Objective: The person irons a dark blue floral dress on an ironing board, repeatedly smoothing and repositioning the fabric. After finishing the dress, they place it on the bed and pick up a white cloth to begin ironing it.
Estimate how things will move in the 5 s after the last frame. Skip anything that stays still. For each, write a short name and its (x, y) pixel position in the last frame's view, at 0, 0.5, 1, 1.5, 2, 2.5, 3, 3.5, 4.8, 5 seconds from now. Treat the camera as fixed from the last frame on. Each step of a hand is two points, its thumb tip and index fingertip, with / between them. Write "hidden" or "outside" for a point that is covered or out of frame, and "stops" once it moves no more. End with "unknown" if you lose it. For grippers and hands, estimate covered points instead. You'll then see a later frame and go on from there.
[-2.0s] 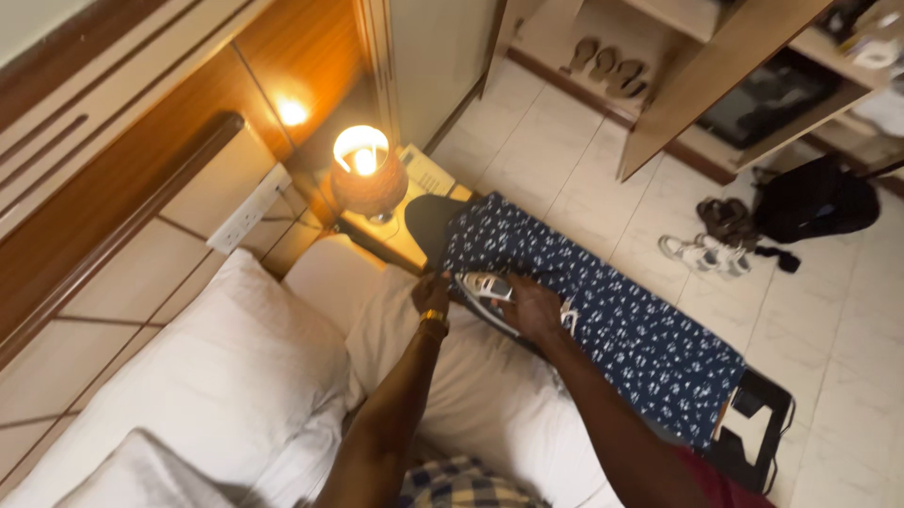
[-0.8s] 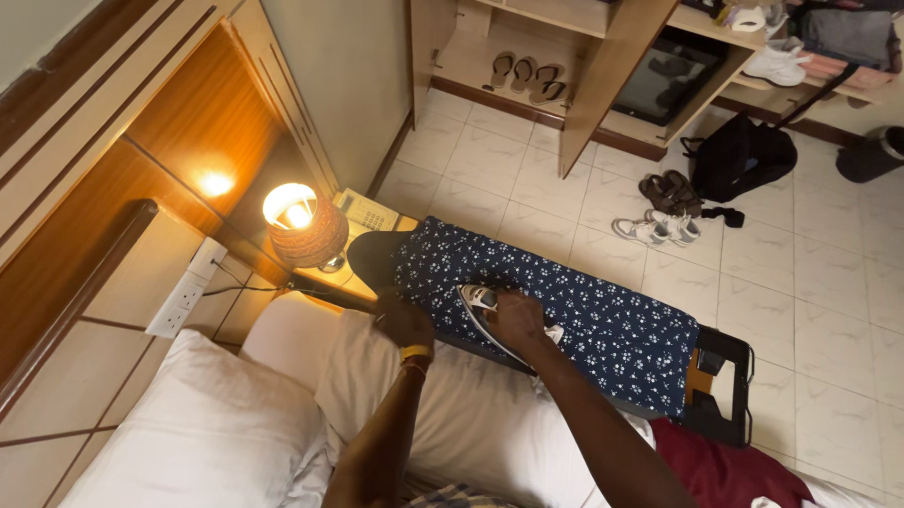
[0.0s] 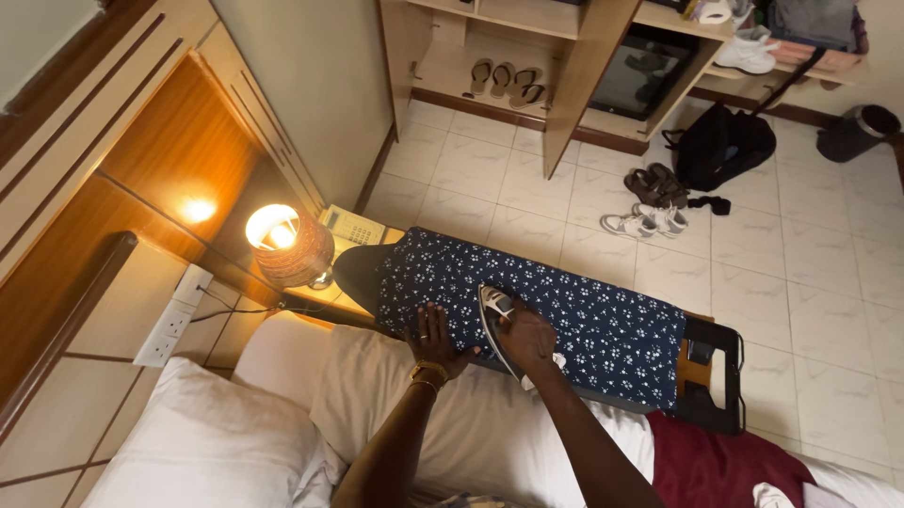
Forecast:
white and black steam iron: (508, 332) (516, 330) (519, 326) (518, 330) (511, 328) (522, 339) (616, 344) (739, 358) (734, 373) (736, 374)
right hand: (500, 319)/(515, 305) (507, 318)/(521, 310) (515, 313)/(522, 309) (512, 315)/(518, 303) (506, 314)/(516, 301) (520, 322)/(534, 321) (632, 352)/(646, 349) (731, 378)/(755, 378) (690, 390)/(709, 388) (617, 294)/(620, 297)

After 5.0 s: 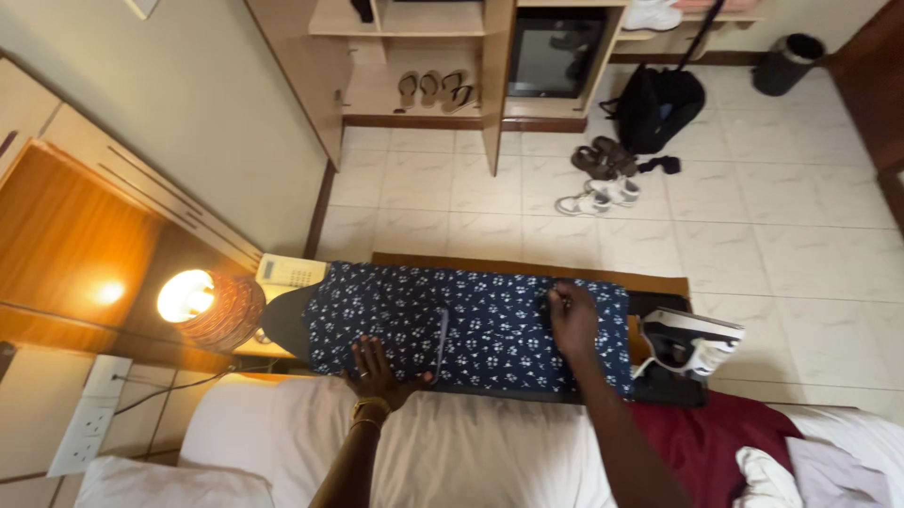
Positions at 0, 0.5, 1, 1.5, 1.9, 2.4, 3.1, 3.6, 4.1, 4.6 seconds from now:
dark blue floral dress: (469, 329) (469, 329) (462, 333) (480, 333) (460, 331) (492, 337) (464, 341) (456, 346) (467, 347) (468, 343)
left hand: (432, 379)/(371, 339) (426, 382)/(363, 341) (359, 260)/(310, 262) (368, 249)/(361, 233) (360, 300)/(336, 266) (367, 235)/(369, 227) (362, 280)/(339, 262) (310, 276)/(321, 274) (347, 313)/(343, 299) (350, 300)/(340, 290)
right hand: (552, 292)/(559, 293) (398, 290)/(424, 256) (403, 301)/(426, 272) (407, 304)/(427, 273) (408, 306)/(423, 281) (412, 308)/(421, 285) (419, 300)/(428, 292) (423, 297)/(433, 282) (441, 297)/(437, 297) (501, 285)/(493, 255)

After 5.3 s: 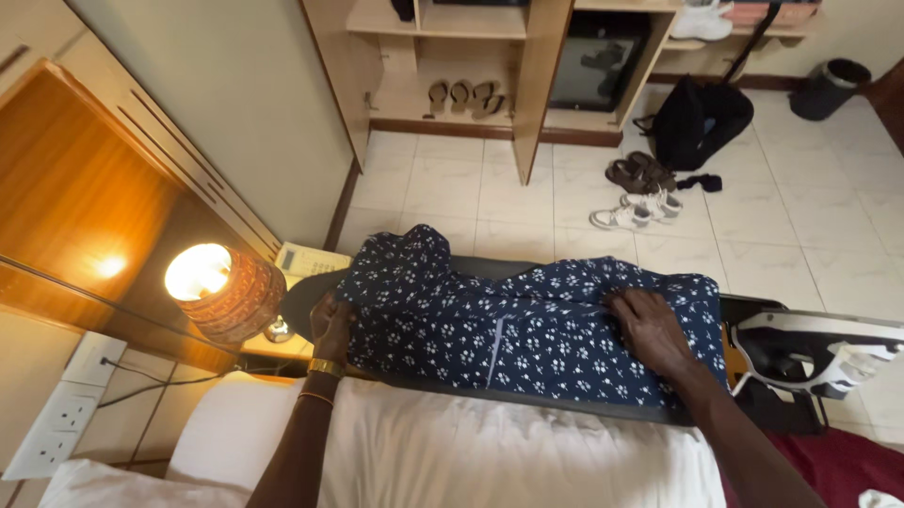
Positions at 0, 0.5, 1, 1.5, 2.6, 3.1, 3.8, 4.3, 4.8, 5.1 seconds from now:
dark blue floral dress: (530, 327) (527, 318) (525, 322) (518, 326) (527, 320) (529, 290) (533, 277) (531, 280) (530, 286) (530, 289)
left hand: (350, 302)/(354, 304) (362, 297)/(364, 290) (353, 291)/(358, 305) (359, 297)/(363, 300) (382, 243)/(373, 233) (370, 189)/(370, 186) (374, 157)/(372, 155) (374, 171)/(374, 169) (368, 180)/(372, 174) (375, 160)/(379, 161)
right hand: (629, 327)/(612, 302) (659, 342)/(653, 322) (624, 291)/(627, 264) (616, 283)/(615, 265) (643, 269)/(643, 252) (669, 216)/(682, 205) (685, 202)/(703, 198) (685, 205)/(700, 206) (691, 213)/(695, 217) (699, 215)/(691, 215)

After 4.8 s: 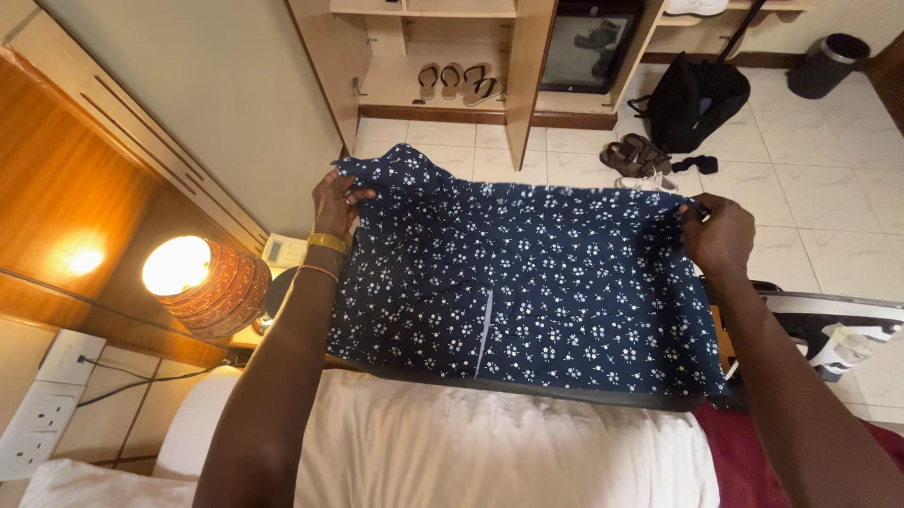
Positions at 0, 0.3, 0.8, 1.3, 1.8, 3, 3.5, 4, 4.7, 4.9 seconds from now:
dark blue floral dress: (520, 285) (520, 288) (516, 315) (524, 319) (521, 313) (528, 322) (525, 318) (538, 327) stops
left hand: (352, 177)/(356, 170) (359, 156)/(364, 157) (338, 294)/(339, 294) (338, 283)/(357, 272) (354, 272)/(345, 269) (372, 315)/(352, 317) (370, 276)/(385, 293) (376, 235)/(376, 248) (363, 233)/(370, 244) (361, 232)/(370, 245)
right hand: (683, 209)/(687, 213) (691, 211)/(683, 211) (675, 319)/(670, 314) (686, 340)/(684, 327) (657, 343)/(661, 317) (459, 379)/(465, 341) (426, 335)/(421, 293) (433, 303)/(432, 304) (503, 282)/(516, 279) (507, 303)/(508, 310)

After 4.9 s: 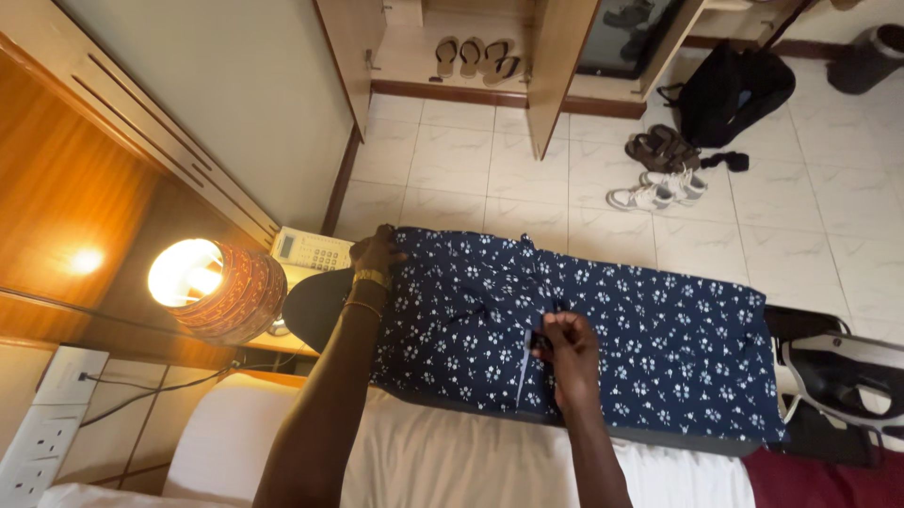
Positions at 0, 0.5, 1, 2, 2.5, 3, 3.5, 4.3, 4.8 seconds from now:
dark blue floral dress: (576, 330) (570, 330) (569, 330) (572, 328) (568, 328) (557, 327) (567, 326) (550, 330) (550, 330)
left hand: (384, 222)/(392, 235) (397, 234)/(397, 222) (408, 219)/(399, 228) (417, 226)/(392, 216) (415, 215)/(390, 234) (398, 223)/(385, 224) (395, 231)/(372, 217) (477, 316)/(447, 277) (406, 258)/(385, 256)
right hand: (548, 313)/(548, 320) (500, 313)/(518, 328) (511, 319)/(517, 337) (511, 328)/(518, 329) (501, 331)/(521, 328) (501, 339)/(510, 344) (526, 333)/(532, 342) (519, 255)/(534, 236) (485, 326)/(499, 290)

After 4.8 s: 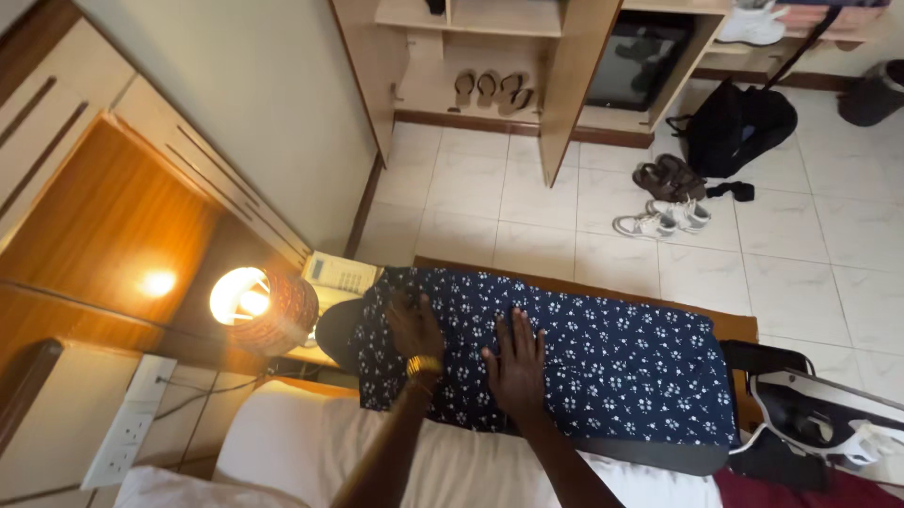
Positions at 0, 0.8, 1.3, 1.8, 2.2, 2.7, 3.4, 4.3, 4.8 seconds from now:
dark blue floral dress: (545, 360) (546, 360) (548, 368) (548, 368) (548, 368) (548, 368) (553, 369) (484, 360) (482, 356)
left hand: (423, 298)/(405, 295) (401, 265)/(393, 276) (472, 320)/(468, 287) (475, 349)/(479, 317) (470, 360)/(470, 322) (574, 401)/(562, 351) (657, 399)/(627, 359) (559, 356)/(532, 348) (519, 363)/(501, 352)
right hand: (488, 357)/(501, 326) (483, 361)/(478, 341) (482, 368)/(486, 343) (477, 374)/(493, 333) (595, 389)/(620, 351) (667, 404)/(713, 395) (675, 391)/(684, 382) (586, 419)/(598, 379) (570, 438)/(577, 398)

